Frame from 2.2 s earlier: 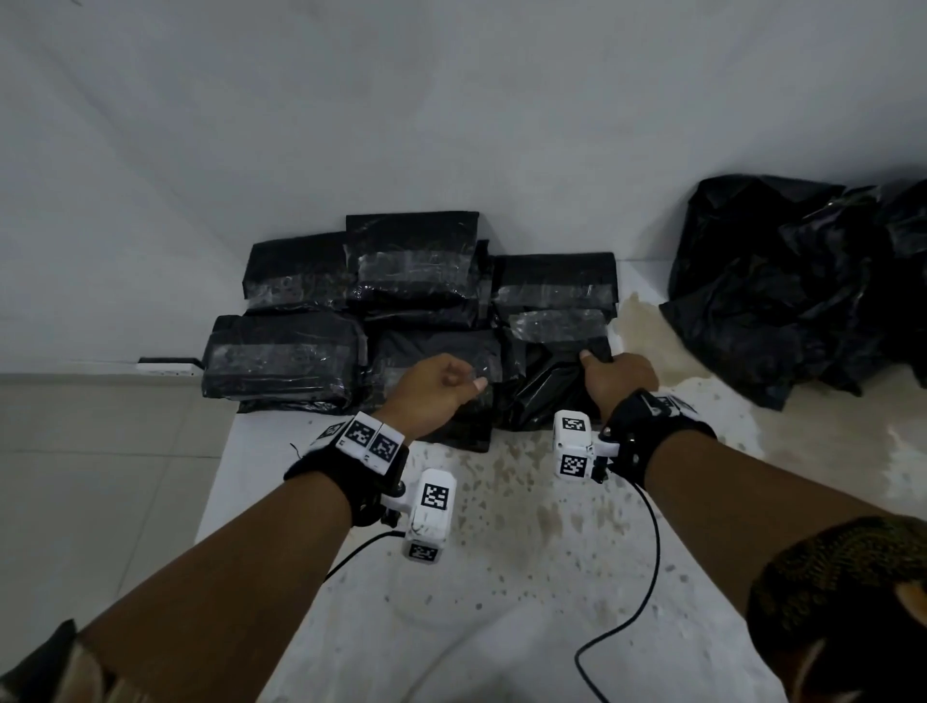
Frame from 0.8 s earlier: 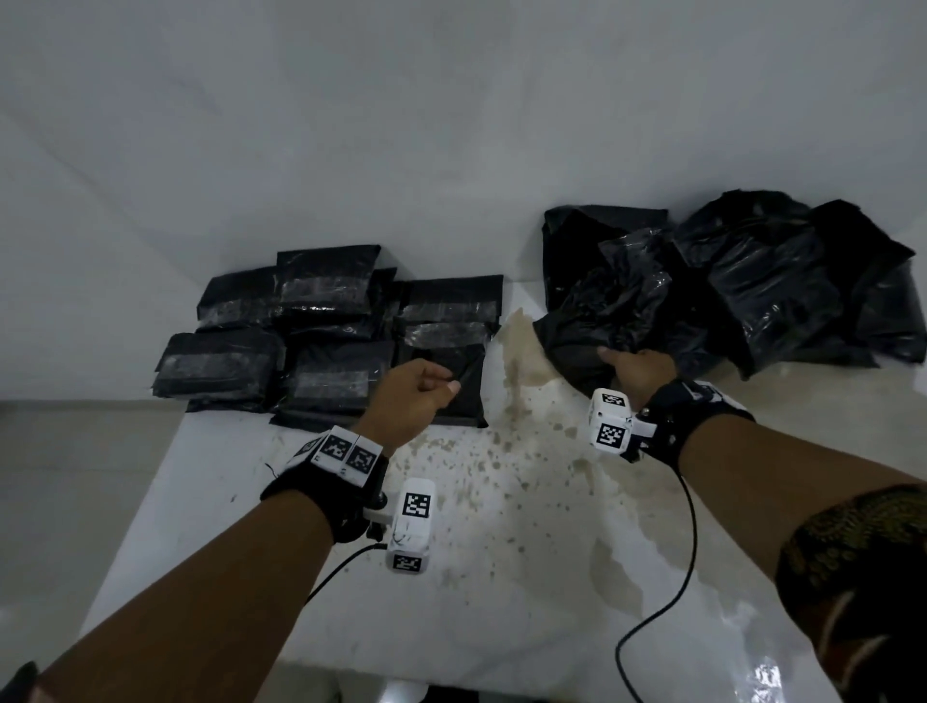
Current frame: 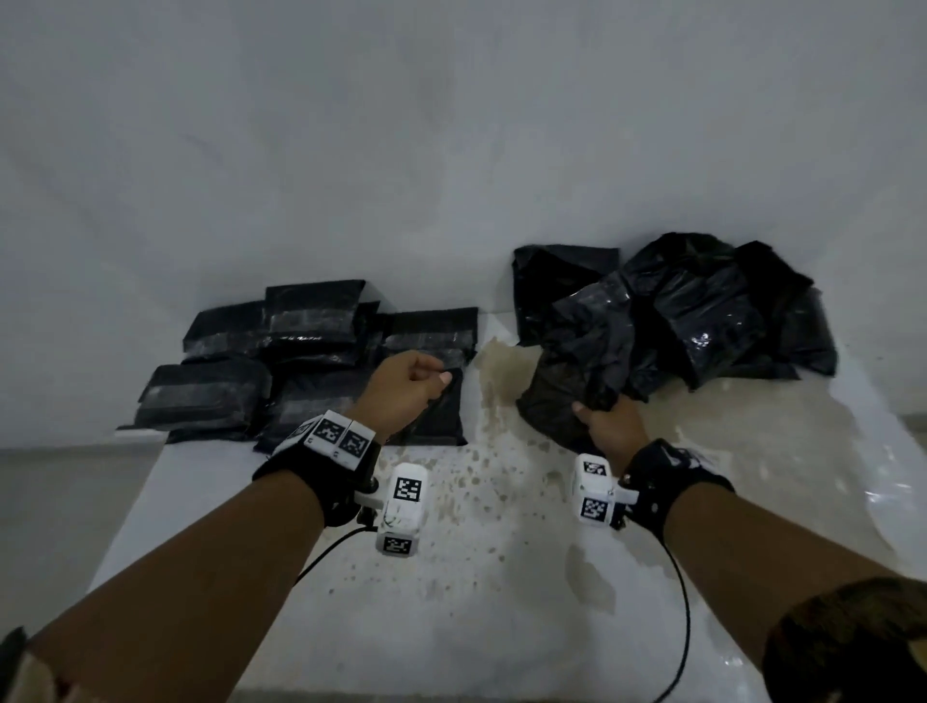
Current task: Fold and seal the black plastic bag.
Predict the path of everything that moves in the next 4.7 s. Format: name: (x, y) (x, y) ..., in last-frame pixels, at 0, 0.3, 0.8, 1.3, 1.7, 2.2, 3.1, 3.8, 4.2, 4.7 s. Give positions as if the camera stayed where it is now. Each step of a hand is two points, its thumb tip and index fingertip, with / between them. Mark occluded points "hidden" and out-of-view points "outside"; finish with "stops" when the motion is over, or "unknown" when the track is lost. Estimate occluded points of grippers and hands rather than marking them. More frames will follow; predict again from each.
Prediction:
black plastic bag: (579, 362) (563, 402) (457, 491) (399, 548) (406, 537) (414, 509) (403, 503) (403, 501) (414, 528) (413, 525)
left hand: (450, 373)/(444, 369) (465, 398)/(462, 386) (411, 457)/(422, 454) (345, 511)/(344, 523) (364, 489)/(365, 498) (350, 484)/(348, 488) (325, 431)/(333, 422) (366, 484)/(372, 475) (370, 505)/(373, 512) (333, 476)/(327, 506)
right hand: (571, 402)/(578, 390) (561, 455)/(566, 436) (462, 563)/(455, 534) (424, 576)/(430, 556) (375, 482)/(408, 445) (454, 402)/(464, 421) (415, 433)/(416, 413) (441, 448)/(462, 464) (456, 458)/(457, 486) (454, 441)/(469, 465)

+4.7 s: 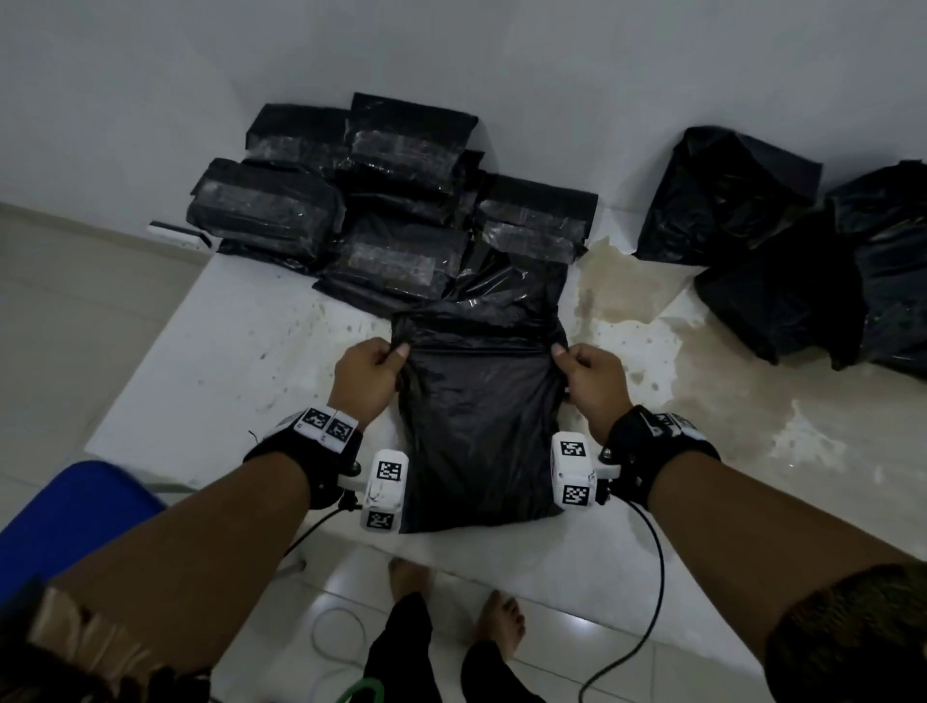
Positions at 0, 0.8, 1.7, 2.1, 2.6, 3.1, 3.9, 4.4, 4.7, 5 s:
black plastic bag: (479, 417) (483, 446) (490, 451) (491, 455) (488, 448) (486, 450) (482, 446) stops
left hand: (407, 342)/(395, 373) (397, 402)/(413, 401) (450, 460)/(410, 416) (408, 381)/(398, 425) (411, 377)/(404, 391) (444, 422)/(419, 411) (442, 437)/(406, 395) (433, 413)/(387, 375) (449, 395)/(447, 371) (419, 400)/(420, 389)
right hand: (551, 344)/(561, 376) (577, 383)/(557, 376) (529, 440)/(533, 433) (571, 366)/(583, 419) (557, 362)/(568, 400) (528, 400)/(537, 402) (517, 428)/(545, 378) (526, 397)/(568, 373) (482, 415)/(486, 376) (470, 428)/(469, 388)

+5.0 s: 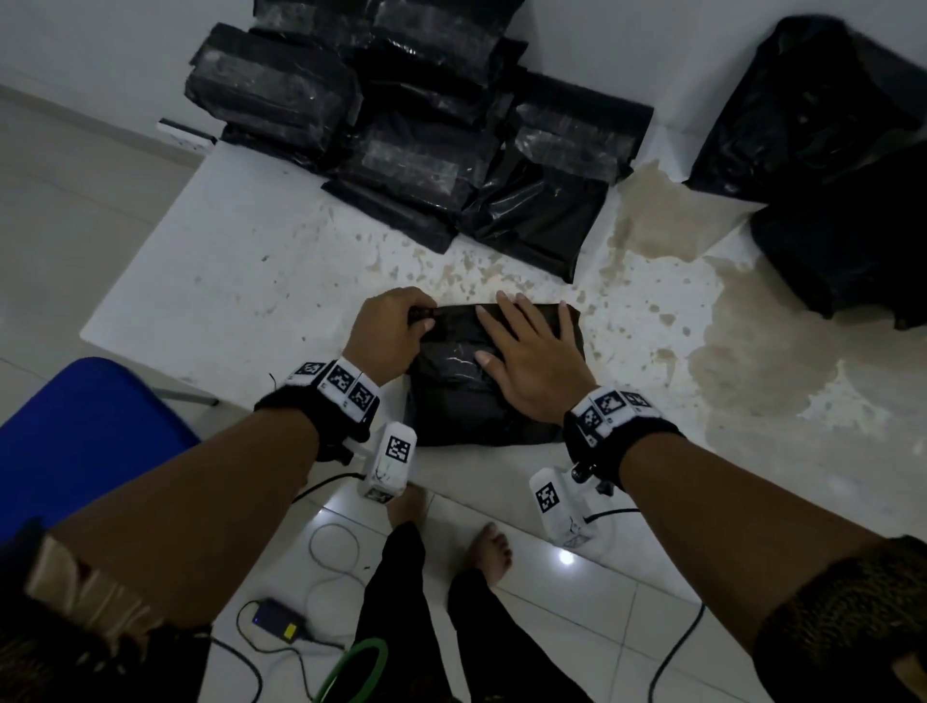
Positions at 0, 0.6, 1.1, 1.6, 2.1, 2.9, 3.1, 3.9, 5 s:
black plastic bag: (485, 375) (483, 374) (488, 378) (494, 378) (497, 377) (491, 375) (487, 378) (533, 380) (552, 384)
left hand: (427, 319)/(429, 308) (420, 310)/(406, 307) (457, 384)/(470, 349) (456, 391)/(481, 351) (459, 384)/(496, 350) (484, 366)/(470, 316) (458, 372)/(436, 313) (505, 372)/(468, 356) (548, 421)/(534, 375)
right hand: (480, 352)/(482, 312) (483, 355)/(480, 313) (535, 377)/(529, 337) (552, 362)/(558, 332) (529, 369)/(533, 334) (491, 366)/(505, 317) (494, 370)/(509, 316) (577, 396)/(620, 408) (846, 576)/(824, 586)

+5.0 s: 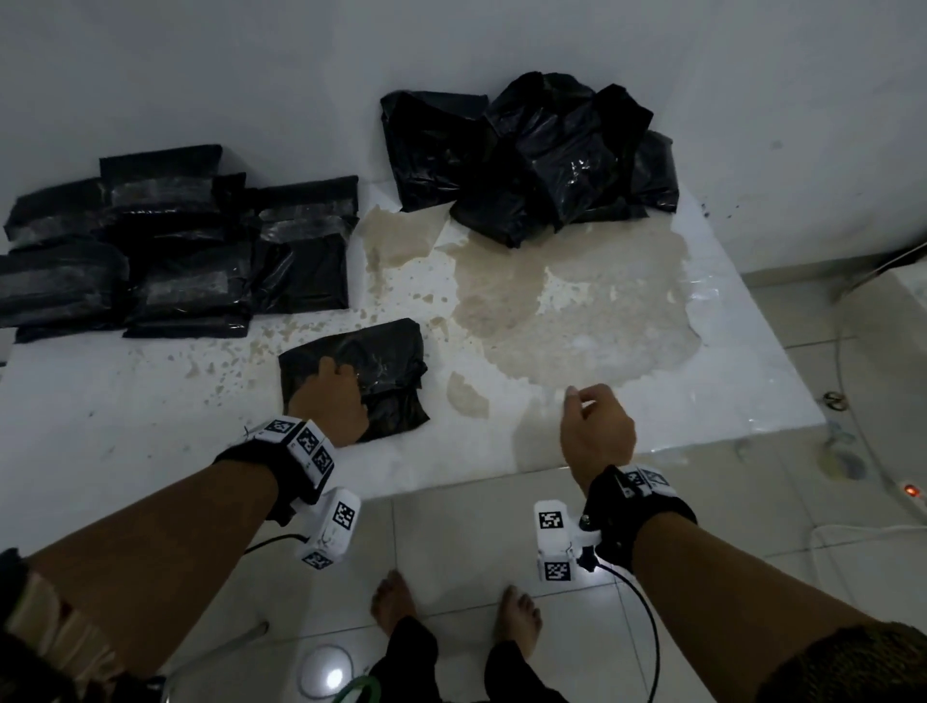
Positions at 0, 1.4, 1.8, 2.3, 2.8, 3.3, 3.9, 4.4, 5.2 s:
strip of clear tape: hidden hidden hidden (636, 468) (648, 415) (632, 366) (622, 359) (634, 340) (658, 367)
right hand: (578, 388)/(581, 404) (600, 456)/(617, 415) (619, 462)/(630, 424) (661, 457)/(664, 429) (665, 428)/(665, 381) (666, 368)/(650, 343) (646, 378)/(641, 348) (660, 331)/(659, 339) (694, 366)/(687, 374)

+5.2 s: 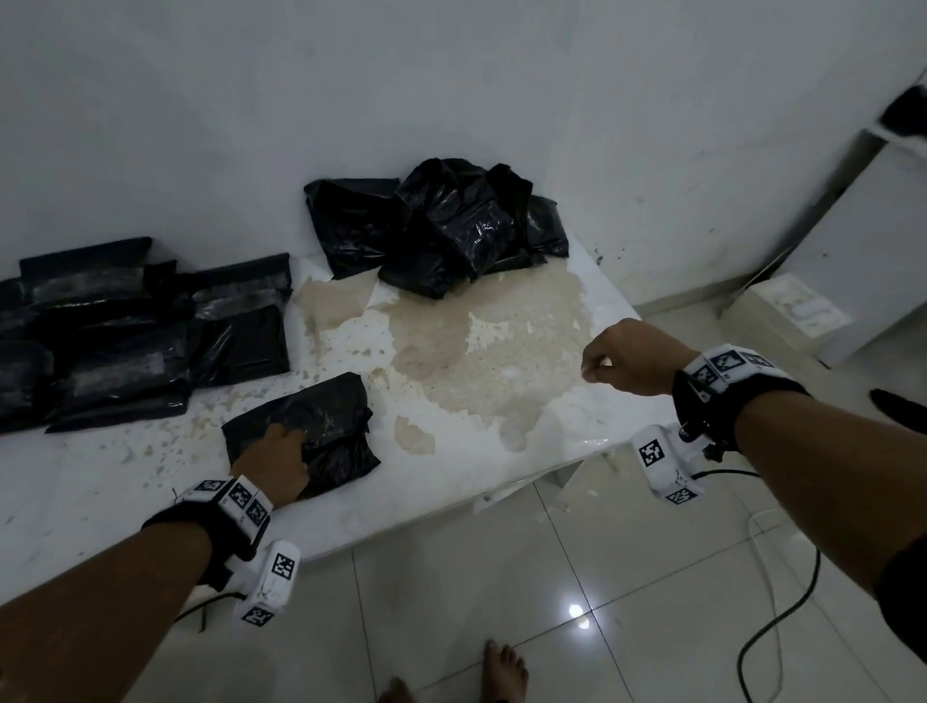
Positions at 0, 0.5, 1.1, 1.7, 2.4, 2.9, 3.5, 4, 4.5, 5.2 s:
black plastic bag: (301, 438) (310, 438) (313, 443) (318, 446) (318, 446) (318, 446) (318, 446) (318, 446) (319, 445) (310, 444)
strip of clear tape: (565, 377) (374, 329) (276, 287) (220, 270) (280, 408) (286, 436) (291, 444) (297, 456) stops
left hand: (300, 463)/(297, 443) (290, 462)/(302, 438) (316, 462)/(314, 438) (289, 334)/(243, 309) (230, 426)/(226, 428) (230, 459)/(234, 454) (239, 459)/(212, 459) (248, 469)/(225, 472) (235, 467)/(240, 481) (241, 449)/(232, 494)
right hand: (592, 371)/(588, 379) (399, 317)/(411, 317) (310, 275)/(324, 275) (252, 258)/(267, 262) (339, 390)/(339, 397) (344, 410)/(348, 420) (354, 417)/(365, 423) (357, 433)/(370, 437) (362, 429)/(375, 441) (396, 416)/(404, 426)

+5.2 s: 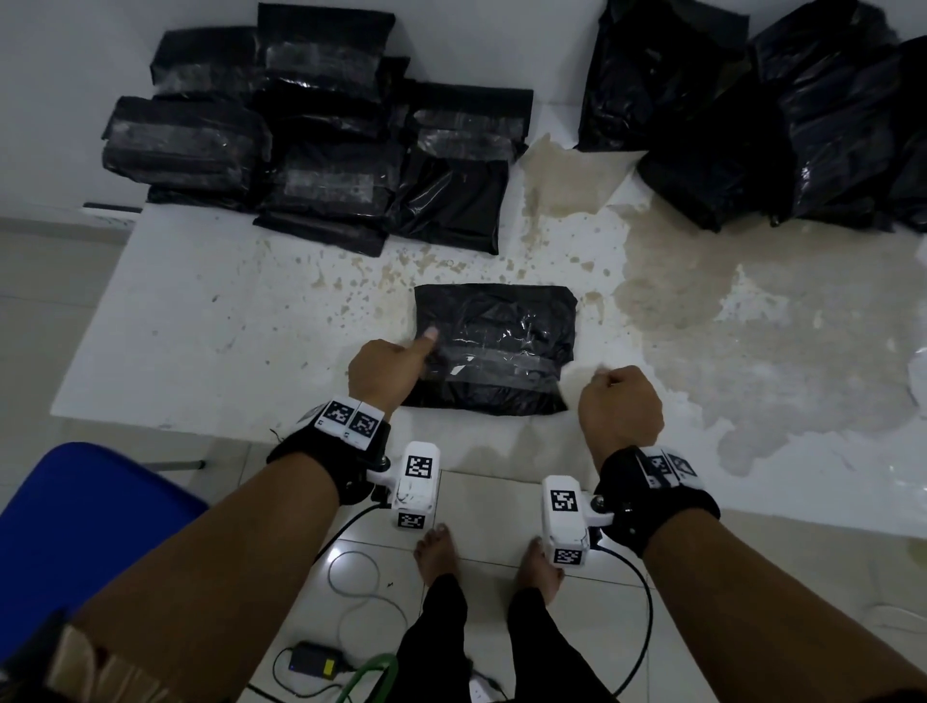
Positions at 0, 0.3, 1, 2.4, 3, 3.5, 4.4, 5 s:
black plastic bag: (491, 348) (494, 342) (465, 326) (464, 359) (474, 371) (474, 366) (471, 158) (470, 84)
strip of clear tape: (490, 364) (490, 364) (472, 354) (454, 380) (475, 379) (481, 375) (467, 154) (455, 70)
left hand: (434, 333)/(414, 378) (463, 349)/(451, 352) (413, 345)/(423, 331) (409, 377)/(405, 369) (418, 315)/(412, 317) (457, 353)/(426, 371) (414, 102)/(420, 121) (416, 84)/(417, 77)
right hand: (609, 368)/(607, 380) (608, 376)/(609, 383) (543, 340)/(532, 352) (494, 369)/(499, 384) (505, 309)/(517, 287) (525, 295)/(562, 355) (489, 173)/(491, 165) (469, 93)/(485, 107)

